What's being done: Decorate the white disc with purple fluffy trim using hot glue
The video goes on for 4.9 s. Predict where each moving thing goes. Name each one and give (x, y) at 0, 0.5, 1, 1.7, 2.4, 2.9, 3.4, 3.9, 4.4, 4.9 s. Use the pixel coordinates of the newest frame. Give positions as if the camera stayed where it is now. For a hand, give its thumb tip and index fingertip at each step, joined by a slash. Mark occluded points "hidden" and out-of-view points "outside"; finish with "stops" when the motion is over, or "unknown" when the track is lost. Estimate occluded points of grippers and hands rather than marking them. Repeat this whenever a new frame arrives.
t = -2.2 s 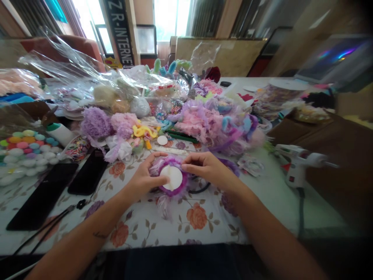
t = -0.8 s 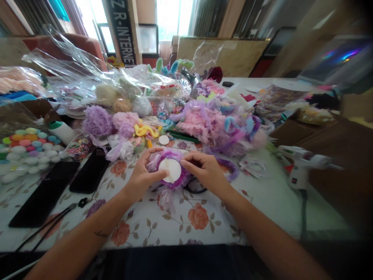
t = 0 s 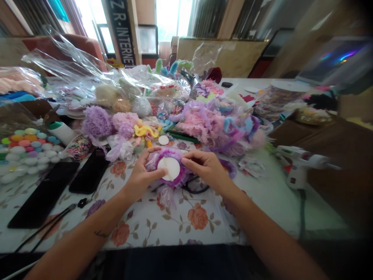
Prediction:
white disc with ruffled lilac edging: (168, 169) (169, 168) (169, 169) (169, 169) (168, 168) (169, 169) (169, 170) (170, 171) (173, 181) (175, 185)
purple fluffy trim strand: (229, 168) (228, 168) (226, 166) (225, 166) (225, 169) (206, 189) (225, 176) (225, 176) (203, 197) (203, 198)
left hand: (169, 168)/(161, 149) (169, 168)/(160, 149) (169, 169)/(160, 149) (168, 169)/(161, 150) (168, 168)/(158, 148) (169, 169)/(159, 148) (168, 170)/(159, 148) (170, 171)/(161, 148) (173, 182)/(170, 152) (174, 186)/(173, 154)

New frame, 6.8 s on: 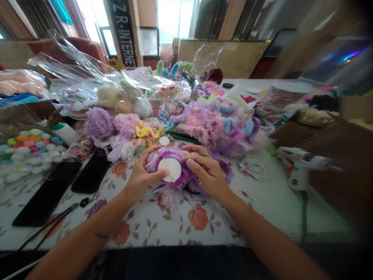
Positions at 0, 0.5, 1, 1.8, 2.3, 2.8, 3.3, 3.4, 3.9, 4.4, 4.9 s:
white disc with ruffled lilac edging: (170, 170) (173, 176) (173, 176) (167, 169) (171, 174) (168, 169) (165, 167) (165, 167) (169, 172) (173, 177) (164, 165)
purple fluffy trim strand: (197, 187) (200, 195) (202, 196) (199, 190) (200, 195) (198, 189) (221, 175) (222, 175) (199, 198) (199, 202) (198, 190)
left hand: (169, 170)/(160, 146) (173, 176)/(165, 149) (174, 176)/(165, 149) (169, 171)/(160, 146) (172, 176)/(163, 149) (168, 169)/(159, 146) (166, 167)/(156, 144) (167, 168)/(157, 145) (169, 172)/(160, 147) (173, 178)/(166, 150) (166, 166)/(155, 144)
right hand: (187, 160)/(179, 161) (190, 159)/(171, 160) (190, 161)/(172, 161) (194, 158)/(176, 159) (185, 166)/(171, 160) (195, 161)/(175, 157) (182, 176)/(173, 164) (186, 173)/(175, 164) (188, 166)/(177, 166) (183, 168)/(169, 165) (192, 163)/(175, 160)

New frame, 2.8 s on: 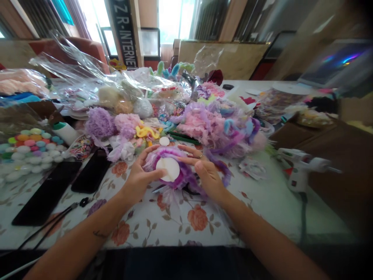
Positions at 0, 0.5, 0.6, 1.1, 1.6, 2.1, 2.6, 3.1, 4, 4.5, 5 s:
white disc with ruffled lilac edging: (168, 169) (165, 167) (165, 167) (169, 172) (173, 177) (165, 165) (162, 157) (177, 175) (169, 163) (163, 157) (161, 152)
purple fluffy trim strand: (198, 189) (221, 175) (222, 175) (199, 198) (198, 202) (198, 190) (196, 190) (208, 188) (165, 202) (173, 205) (194, 189)
left hand: (168, 169)/(159, 146) (166, 167)/(157, 144) (167, 168)/(158, 145) (169, 172)/(160, 147) (173, 178)/(166, 150) (166, 166)/(156, 144) (163, 159)/(147, 142) (172, 171)/(168, 151) (166, 167)/(156, 146) (157, 165)/(154, 146) (154, 160)/(155, 144)
right hand: (195, 161)/(175, 157) (182, 176)/(173, 164) (186, 173)/(175, 164) (188, 166)/(177, 167) (183, 168)/(169, 165) (192, 163)/(175, 160) (177, 166)/(181, 146) (180, 169)/(181, 150) (173, 197)/(168, 196) (173, 170)/(174, 166) (173, 162)/(181, 171)

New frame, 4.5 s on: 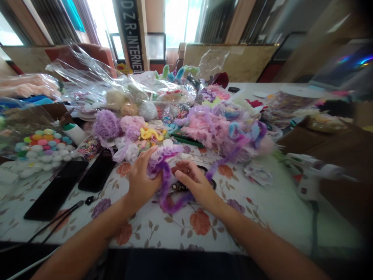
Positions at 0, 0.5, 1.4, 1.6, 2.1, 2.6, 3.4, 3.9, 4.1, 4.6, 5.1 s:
white disc with ruffled lilac edging: (166, 159) (165, 154) (173, 169) (179, 173) (180, 176) (182, 176) (171, 163) (163, 154) (167, 155) (164, 154) (167, 156)
purple fluffy trim strand: (175, 207) (197, 192) (178, 203) (180, 202) (181, 201) (182, 199) (183, 202) (183, 203) (186, 202) (181, 202) (179, 202)
white hot glue gun: (313, 172) (313, 172) (313, 172) (313, 172) (313, 172) (313, 172) (313, 172) (314, 172) (318, 171) (220, 178) (201, 185)
left hand: (160, 166)/(157, 148) (157, 161)/(158, 146) (169, 170)/(168, 156) (173, 177)/(174, 164) (175, 179)/(178, 168) (177, 180)/(181, 167) (167, 167)/(164, 154) (160, 162)/(159, 150) (161, 164)/(164, 152) (157, 161)/(164, 150) (156, 163)/(167, 154)
right hand: (176, 172)/(177, 168) (176, 164)/(183, 173) (191, 176)/(181, 175) (191, 172)/(179, 169) (189, 177)/(179, 165) (186, 180)/(182, 163) (204, 165)/(200, 152) (301, 182)/(315, 184) (300, 181)/(313, 191) (204, 188)/(201, 182) (188, 192)/(186, 203)

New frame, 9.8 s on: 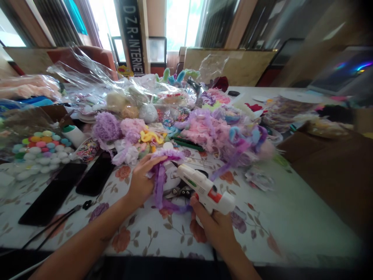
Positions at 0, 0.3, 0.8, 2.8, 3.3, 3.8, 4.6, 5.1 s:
white disc with ruffled lilac edging: (168, 162) (168, 162) (167, 162) (161, 158) (163, 156) (161, 154) (165, 162) (168, 170)
purple fluffy trim strand: (180, 209) (180, 209) (180, 209) (185, 209) (186, 208) (174, 204) (194, 201) (195, 198)
white hot glue gun: (205, 188) (203, 188) (205, 188) (315, 178) stops
left hand: (161, 168)/(166, 157) (160, 168)/(166, 158) (161, 168)/(165, 157) (160, 162)/(153, 148) (154, 167)/(162, 154) (151, 164)/(161, 152) (163, 167)/(166, 156) (166, 170)/(168, 158)
right hand: (191, 195)/(194, 219) (188, 196)/(193, 217) (190, 196)/(192, 216) (297, 179)/(298, 188) (207, 186)/(206, 182) (156, 184)/(163, 171) (175, 163)/(174, 166) (176, 156)/(180, 162)

